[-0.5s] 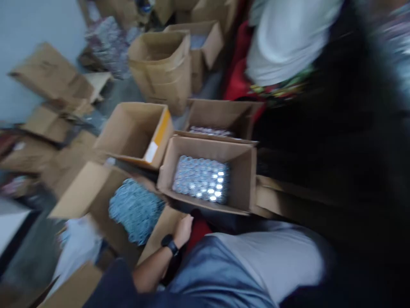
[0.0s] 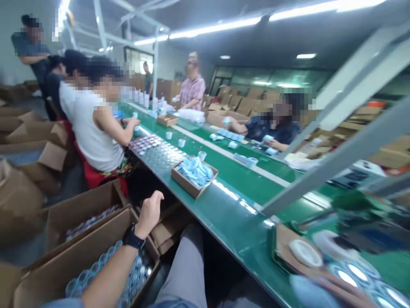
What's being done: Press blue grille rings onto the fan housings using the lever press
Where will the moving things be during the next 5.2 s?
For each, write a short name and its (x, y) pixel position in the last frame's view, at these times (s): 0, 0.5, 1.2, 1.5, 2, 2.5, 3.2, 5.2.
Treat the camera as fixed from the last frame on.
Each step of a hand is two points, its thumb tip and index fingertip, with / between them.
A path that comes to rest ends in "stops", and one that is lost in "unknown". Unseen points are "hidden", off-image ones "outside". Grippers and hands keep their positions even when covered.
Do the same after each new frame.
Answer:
blue fan housing with wires: hidden (268, 246) (284, 258) (286, 261) (291, 265) (289, 264) (286, 261) (333, 254)
blue grille ring: hidden hidden hidden hidden (250, 235) (249, 239) (286, 256) hidden
left hand: (160, 197)/(165, 200) (224, 174)/(222, 170) (219, 171)/(219, 172) (235, 168)/(230, 168) (247, 229)/(251, 227) (248, 247)/(260, 226) (285, 264)/(298, 245) (338, 267)/(328, 233)

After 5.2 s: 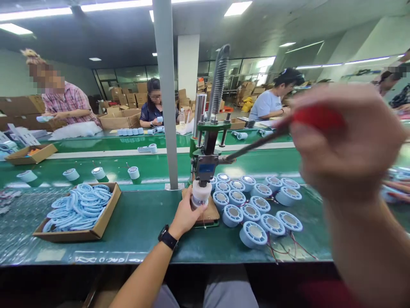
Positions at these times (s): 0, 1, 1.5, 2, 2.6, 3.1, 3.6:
press lever with red knob: (275, 133) (241, 106) stops
blue fan housing with wires: (133, 173) (167, 206) (170, 210) (170, 210) (181, 233) (183, 237) (182, 237)
blue grille ring: hidden hidden hidden hidden (160, 232) (183, 231) (181, 231)
left hand: (204, 208)/(194, 185) (170, 204)/(164, 202) (102, 192)/(108, 191) (101, 192)/(101, 194) (157, 245)/(160, 233) (181, 242)/(182, 215) (182, 241)/(175, 215)
right hand: (283, 129)/(278, 116) (199, 196)/(211, 183) unknown

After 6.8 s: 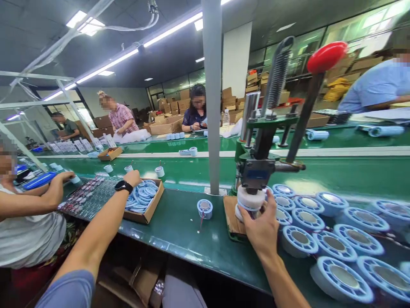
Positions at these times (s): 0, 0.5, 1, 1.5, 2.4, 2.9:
blue fan housing with wires: (249, 210) outside (317, 264) hidden hidden hidden
blue grille ring: (249, 205) outside (323, 260) hidden hidden hidden
blue fan housing with wires: (204, 209) (204, 209) (204, 209) (213, 218) (216, 244) (221, 245)
blue grille ring: hidden (167, 198) (192, 230) (188, 248) (217, 237) (220, 238)
left hand: (142, 175)/(141, 178) (165, 194)/(163, 194) (189, 230)/(191, 218) (190, 256)/(195, 229) (216, 248)/(209, 214) (223, 248)/(219, 229)
right hand: (237, 202)/(263, 188) outside (275, 243)/(270, 226) (210, 221)/(205, 209) (218, 246)/(220, 226) (218, 246)/(223, 225)

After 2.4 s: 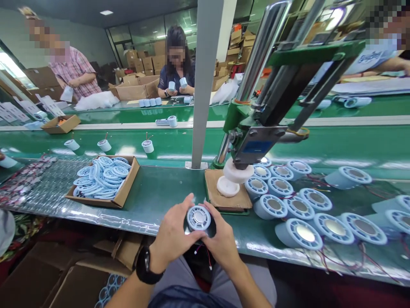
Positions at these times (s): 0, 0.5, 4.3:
press lever with red knob: (333, 73) (333, 73) (408, 127)
blue fan housing with wires: (198, 223) (202, 223) (229, 179)
left hand: (198, 228)/(190, 195) (204, 226)/(201, 209) (239, 193)/(229, 165)

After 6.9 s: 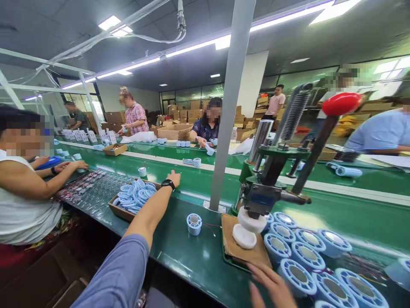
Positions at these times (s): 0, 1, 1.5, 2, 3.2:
blue fan housing with wires: (194, 224) (213, 263) (216, 264) (222, 263) (219, 245)
blue grille ring: hidden hidden (193, 246) (221, 260) (219, 243)
left hand: (183, 184)/(181, 180) (148, 179)/(152, 179) (193, 242)/(202, 244) (217, 271)/(221, 238) (221, 254)/(219, 234)
right hand: (233, 265)/(226, 248) (210, 271)/(205, 253) (215, 277)/(210, 255) (220, 270)/(229, 244) (314, 179)/(311, 148)

